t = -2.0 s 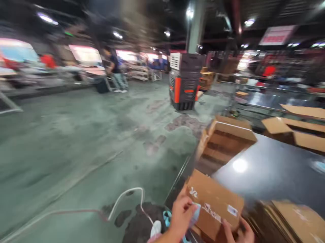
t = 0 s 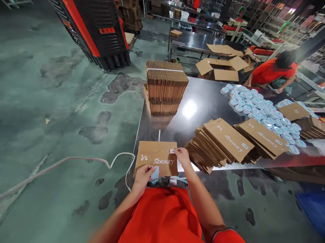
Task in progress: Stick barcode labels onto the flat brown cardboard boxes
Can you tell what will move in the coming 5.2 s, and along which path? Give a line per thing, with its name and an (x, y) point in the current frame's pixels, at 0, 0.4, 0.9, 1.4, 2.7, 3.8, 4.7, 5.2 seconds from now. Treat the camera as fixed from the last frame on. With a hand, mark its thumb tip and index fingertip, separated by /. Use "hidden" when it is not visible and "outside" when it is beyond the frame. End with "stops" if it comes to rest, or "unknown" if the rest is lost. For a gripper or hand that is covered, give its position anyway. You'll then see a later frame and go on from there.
flat brown Sbeauty box: (157, 158) (157, 158) (157, 158) (159, 158) (232, 139) stops
light blue label backing strip: (155, 173) (155, 173) (156, 174) (148, 170) (157, 175) (158, 180) (153, 172) (151, 172)
small white barcode label: (173, 151) (172, 153) (172, 153) (172, 152) (245, 145) stops
small white barcode label: hidden hidden hidden hidden (157, 172) (171, 157) (173, 153) (173, 154)
left hand: (158, 166)/(155, 171) (158, 166)/(155, 170) (159, 166)/(155, 170) (150, 163)/(147, 167) (161, 174)/(161, 172) (161, 172)/(156, 181) (157, 166)/(155, 171) (154, 166)/(152, 168)
right hand: (175, 150)/(174, 153) (175, 151)/(173, 153) (172, 151)/(175, 152) (176, 157)/(177, 154) (162, 172)/(160, 170) (173, 158)/(173, 161) (173, 152)/(173, 155) (178, 156)/(180, 153)

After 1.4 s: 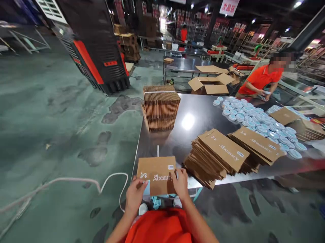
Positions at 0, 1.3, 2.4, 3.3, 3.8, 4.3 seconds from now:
flat brown Sbeauty box: (157, 174) (226, 148) stops
flat brown Sbeauty box: hidden (155, 175) (155, 175) (155, 175) (158, 176) (185, 154)
light blue label backing strip: (147, 188) (154, 192) (156, 198) (152, 191) (150, 191) (148, 188)
small white barcode label: (171, 167) (239, 153) stops
small white barcode label: hidden (155, 189) (168, 173) (172, 169) (171, 169) (201, 152)
left hand: (149, 180)/(145, 185) (158, 190)/(159, 188) (159, 189)/(155, 199) (156, 183)/(154, 189) (152, 183)/(151, 186) (147, 180)/(147, 180)
right hand: (174, 172)/(175, 169) (159, 188)/(157, 187) (171, 173)/(171, 176) (171, 167)/(172, 170) (177, 171)/(178, 167) (202, 161)/(209, 154)

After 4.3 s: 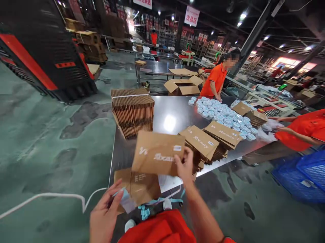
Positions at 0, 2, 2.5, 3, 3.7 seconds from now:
flat brown Sbeauty box: (158, 153) hidden hidden (214, 129) (214, 129)
pile of labeled flat brown boxes: (196, 157) hidden hidden (203, 144) (203, 144)
light blue label backing strip: (124, 198) hidden hidden (136, 200) (138, 209)
small white barcode label: (177, 148) hidden hidden (222, 132) (222, 132)

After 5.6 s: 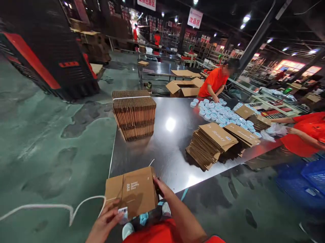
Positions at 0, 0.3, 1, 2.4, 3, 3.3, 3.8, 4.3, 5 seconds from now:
stack of unlabeled flat brown boxes: (131, 193) (160, 178) (123, 187) (112, 194) stops
flat brown Sbeauty box: hidden hidden (150, 175) (137, 182) (137, 182) (137, 182) (137, 182) (138, 183) (183, 167)
light blue label backing strip: (123, 215) (154, 198) (116, 223) (136, 206) (134, 203) (135, 202) (135, 204) (129, 205) (140, 202)
small white barcode label: hidden hidden hidden (137, 202) (152, 168) (152, 169) (154, 169) (153, 170) (192, 172)
left hand: (123, 210)/(121, 217) (157, 195)/(155, 199) (113, 221)/(115, 226) (138, 205)/(137, 214) (136, 194)/(134, 202) (136, 194)/(134, 203) (137, 195)/(136, 204) (128, 196)/(128, 203) (141, 198)/(143, 197)

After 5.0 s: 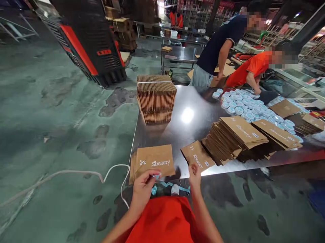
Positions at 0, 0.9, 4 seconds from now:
light blue label backing strip: (156, 177) (160, 179) (149, 180)
small white barcode label: hidden (160, 176) (152, 178)
left hand: (157, 174)/(159, 174) (161, 178)/(162, 179) (148, 179)/(151, 176)
right hand: (189, 164)/(191, 162) (163, 176)/(163, 179) (152, 177)/(154, 175)

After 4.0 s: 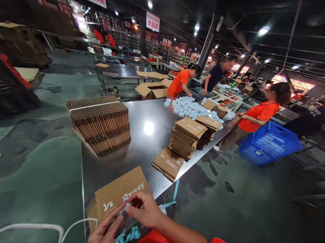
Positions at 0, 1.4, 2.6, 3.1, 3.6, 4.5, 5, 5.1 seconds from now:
flat brown Sbeauty box: (123, 196) (123, 196) (123, 196) (123, 189) (163, 153) (163, 157) stops
light blue label backing strip: (123, 211) (132, 199) (127, 202) (116, 209) (123, 197) (126, 198) (129, 201) (127, 201)
small white barcode label: (126, 207) hidden (138, 171) (135, 172) (173, 152) (172, 157) stops
small white barcode label: hidden hidden hidden hidden hidden (126, 196) (138, 171) (136, 173)
left hand: (121, 211)/(124, 206) (131, 193)/(130, 202) (126, 194)/(126, 201) (115, 201)/(115, 207) (121, 193)/(121, 193) (130, 194)/(130, 196) (130, 195)/(127, 203) (127, 195)/(126, 202)

